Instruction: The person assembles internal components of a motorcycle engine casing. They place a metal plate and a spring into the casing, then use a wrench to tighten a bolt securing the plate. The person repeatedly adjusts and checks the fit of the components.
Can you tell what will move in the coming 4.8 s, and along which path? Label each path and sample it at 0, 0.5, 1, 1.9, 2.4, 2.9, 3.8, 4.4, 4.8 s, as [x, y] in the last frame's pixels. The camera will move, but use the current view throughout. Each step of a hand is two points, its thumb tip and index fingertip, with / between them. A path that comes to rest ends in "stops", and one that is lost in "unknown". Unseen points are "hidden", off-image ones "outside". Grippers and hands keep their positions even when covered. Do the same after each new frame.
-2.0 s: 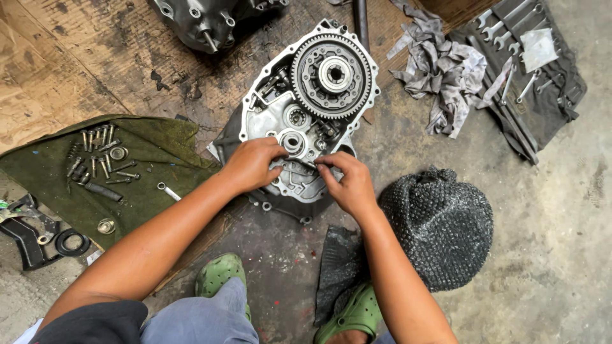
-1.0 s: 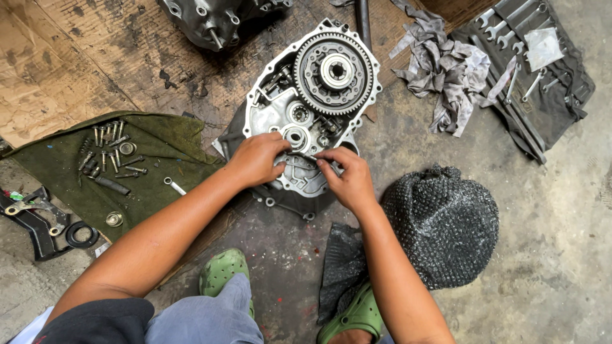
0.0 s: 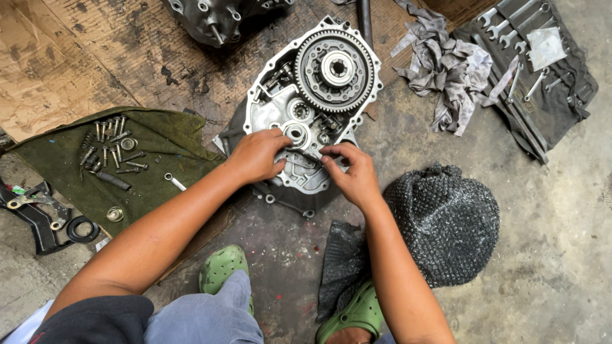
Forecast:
small dark metal plate: [306, 154] hidden hidden hidden [312, 167] hidden hidden hidden hidden
small steel bolt: hidden hidden hidden hidden [169, 212] [185, 217] [310, 180] hidden hidden
left hand: [282, 162]/[289, 143] [305, 117]/[311, 108] unknown
right hand: [325, 160]/[325, 152] [370, 153]/[368, 137] [385, 142]/[387, 129] [269, 265]/[267, 258] [272, 237]/[273, 233] [288, 243]/[290, 241] [351, 228]/[361, 208] [362, 190]/[355, 179] [365, 193]/[364, 183]

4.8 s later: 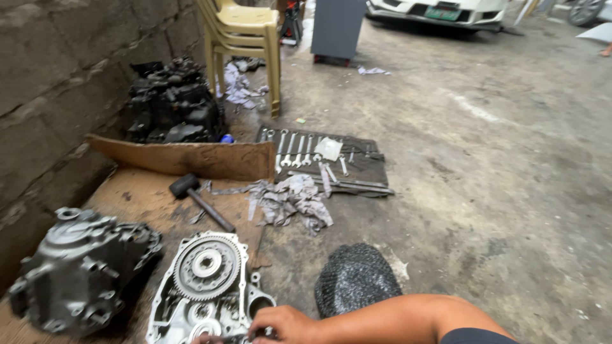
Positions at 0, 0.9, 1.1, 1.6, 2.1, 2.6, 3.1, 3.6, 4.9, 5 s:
left hand: [233, 335]/[212, 318] outside/[205, 331] outside/[197, 342] outside outside stops
right hand: [258, 342]/[254, 336] outside/[251, 321] [262, 340]/[255, 320] outside/[255, 334] [256, 343]/[254, 334] [261, 340]/[261, 332] outside outside outside outside

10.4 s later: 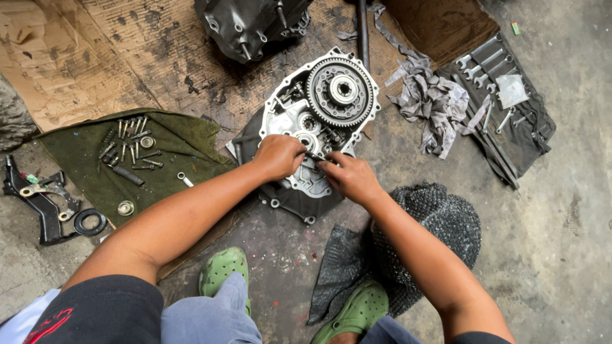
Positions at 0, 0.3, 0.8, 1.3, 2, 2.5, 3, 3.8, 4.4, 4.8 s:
left hand: [302, 158]/[303, 153] [301, 156]/[301, 154] [306, 153]/[306, 150] [308, 159]/[307, 156] [301, 153]/[299, 151] [304, 155]/[301, 155] [299, 175]/[297, 168] [319, 172]/[314, 164] stops
right hand: [328, 176]/[320, 165] [327, 173]/[323, 167] [331, 177]/[322, 160] [345, 178]/[325, 170] [340, 173]/[319, 164] [341, 176]/[323, 168] [335, 176]/[321, 166] [340, 176]/[330, 159] [336, 173]/[328, 158] [332, 174]/[328, 158]

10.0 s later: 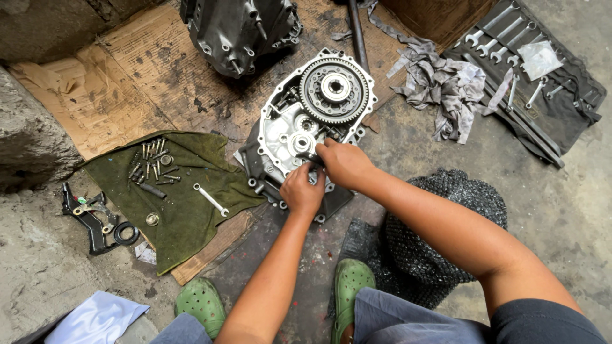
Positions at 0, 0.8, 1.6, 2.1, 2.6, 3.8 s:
small steel bolt: hidden [270, 163] [284, 163] [284, 162] [289, 165] [291, 163]
left hand: [319, 167]/[313, 165] [284, 161]/[282, 158] [293, 162]/[289, 157] [294, 162]/[290, 157] [298, 165]/[292, 159] [299, 165]/[289, 160]

